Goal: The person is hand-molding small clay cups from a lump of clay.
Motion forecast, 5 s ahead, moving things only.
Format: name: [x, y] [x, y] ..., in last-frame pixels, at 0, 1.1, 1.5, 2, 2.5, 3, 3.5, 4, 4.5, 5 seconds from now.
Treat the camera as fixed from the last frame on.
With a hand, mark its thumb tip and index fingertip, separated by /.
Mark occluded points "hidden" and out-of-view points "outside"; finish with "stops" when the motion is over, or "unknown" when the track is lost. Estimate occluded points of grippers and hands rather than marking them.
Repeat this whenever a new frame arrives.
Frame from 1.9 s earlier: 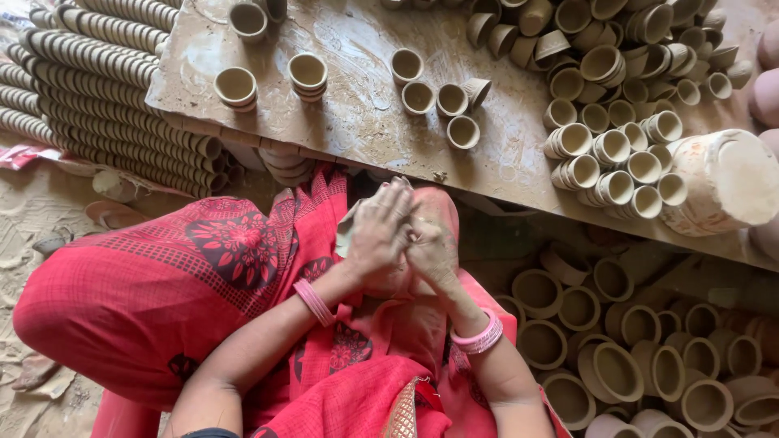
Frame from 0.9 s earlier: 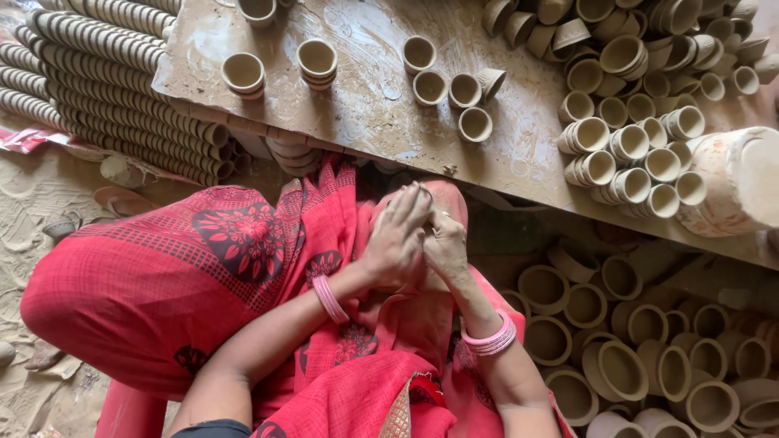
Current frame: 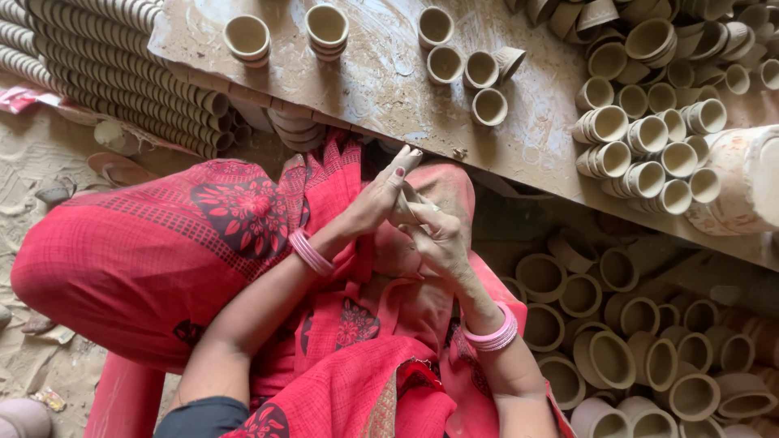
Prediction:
small clay cup: [407, 209] [424, 196] [433, 210] hidden hidden hidden hidden hidden [433, 210] hidden
grey-green sandpaper piece: hidden [409, 175] [416, 235] [401, 214] [399, 214] [423, 202] [425, 203] [426, 204] [407, 240] [415, 210]
left hand: [402, 173]/[413, 151] [404, 173]/[428, 173] [420, 194]/[433, 199] [435, 260]/[460, 239] [423, 298]/[479, 275] [446, 273]/[481, 273] [444, 179]/[457, 149] [485, 260]/[518, 234] [446, 187]/[458, 153] [432, 276]/[473, 272]
right hand: [406, 225]/[399, 207] [449, 195]/[443, 181] [429, 195]/[437, 196] [482, 198]/[453, 170] [461, 204]/[449, 172] [426, 203]/[425, 171] [448, 199]/[427, 186] [452, 202]/[434, 186] [436, 205]/[435, 188] [435, 200]/[424, 190]

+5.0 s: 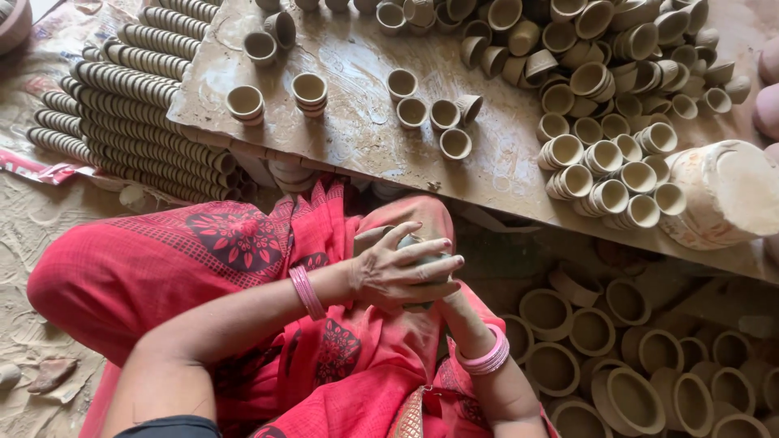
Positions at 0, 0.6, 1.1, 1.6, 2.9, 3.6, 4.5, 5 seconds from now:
grey-green sandpaper piece: [399, 243] [387, 237] [377, 232] [421, 290] [368, 257] [374, 283] [367, 288] [358, 255]
left hand: [420, 303]/[454, 294] [398, 206]/[404, 187] [406, 295]/[431, 295] [429, 238]/[439, 226] [432, 259]/[439, 228] [404, 234]/[412, 212] [395, 233]/[412, 227] [415, 286]/[433, 261]
right hand: [419, 236]/[411, 230] [404, 242]/[398, 239] [421, 241]/[413, 238] [421, 259]/[421, 256] [423, 267]/[424, 232] [393, 256]/[397, 239] [392, 253]/[406, 252] [398, 266]/[399, 248]

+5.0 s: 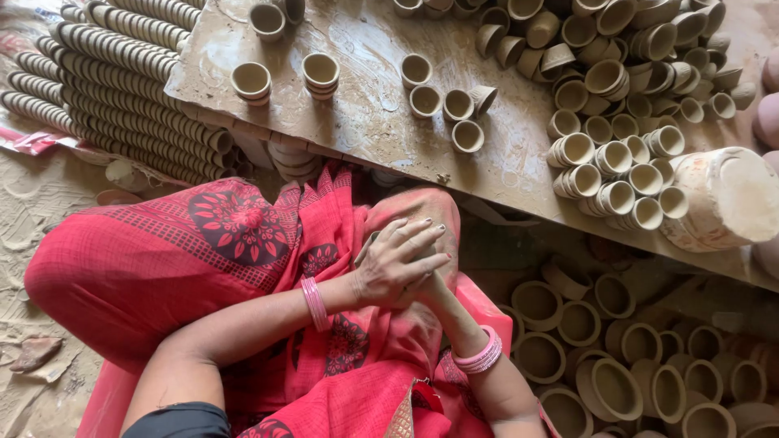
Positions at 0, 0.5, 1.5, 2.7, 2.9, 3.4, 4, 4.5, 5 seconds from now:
small clay cup: [394, 262] [394, 262] hidden [406, 256] [412, 253] [443, 239] [442, 228] stops
grey-green sandpaper piece: [368, 249] [372, 278] [383, 283] [389, 255] [388, 228] [391, 253] [396, 289] [406, 313] [408, 221]
left hand: [425, 283]/[445, 259] [405, 227]/[420, 221] [417, 218]/[431, 203] [409, 198]/[423, 195] [388, 197]/[402, 196] [406, 216]/[417, 194] [420, 252]/[424, 241] [435, 247]/[439, 240] [431, 267]/[445, 254]
right hand: [400, 256]/[402, 238] [398, 250]/[399, 243] [400, 243]/[405, 229] [431, 257]/[412, 243] [421, 246]/[412, 231] [465, 217]/[424, 228] [463, 219]/[439, 208] [448, 216]/[429, 212] [464, 210]/[441, 214]

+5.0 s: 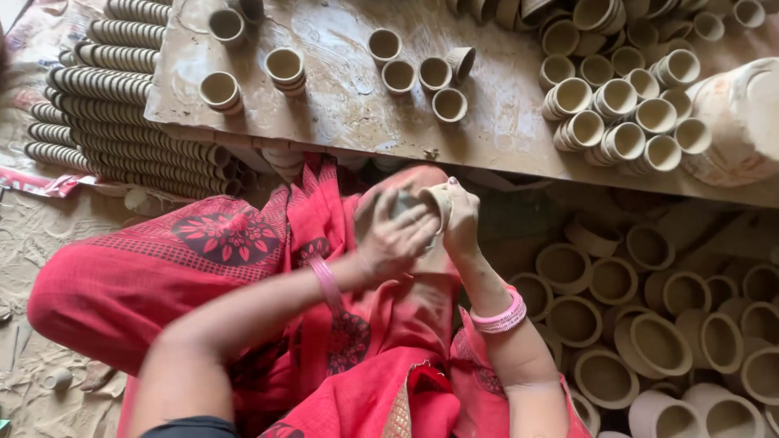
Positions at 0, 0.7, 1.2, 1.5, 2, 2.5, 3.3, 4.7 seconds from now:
small clay cup: [437, 208] [439, 218] [445, 202] [445, 201] [448, 205] [448, 205] [432, 225] [445, 219]
grey-green sandpaper piece: [399, 204] [420, 232] [420, 214] [419, 213] [392, 196] [432, 225] [378, 188] [432, 258]
left hand: [431, 247]/[442, 231] [436, 246]/[442, 220] [441, 237]/[455, 218] [454, 230]/[458, 208] [430, 233]/[446, 213] [440, 239]/[452, 225] [409, 244]/[438, 230] [430, 252]/[448, 231]
right hand: [458, 183]/[436, 192] [438, 191]/[431, 187] [453, 174]/[434, 183] [465, 177]/[439, 190] [457, 190]/[443, 188] [454, 191]/[441, 187] [444, 194]/[426, 194] [458, 197]/[437, 203]

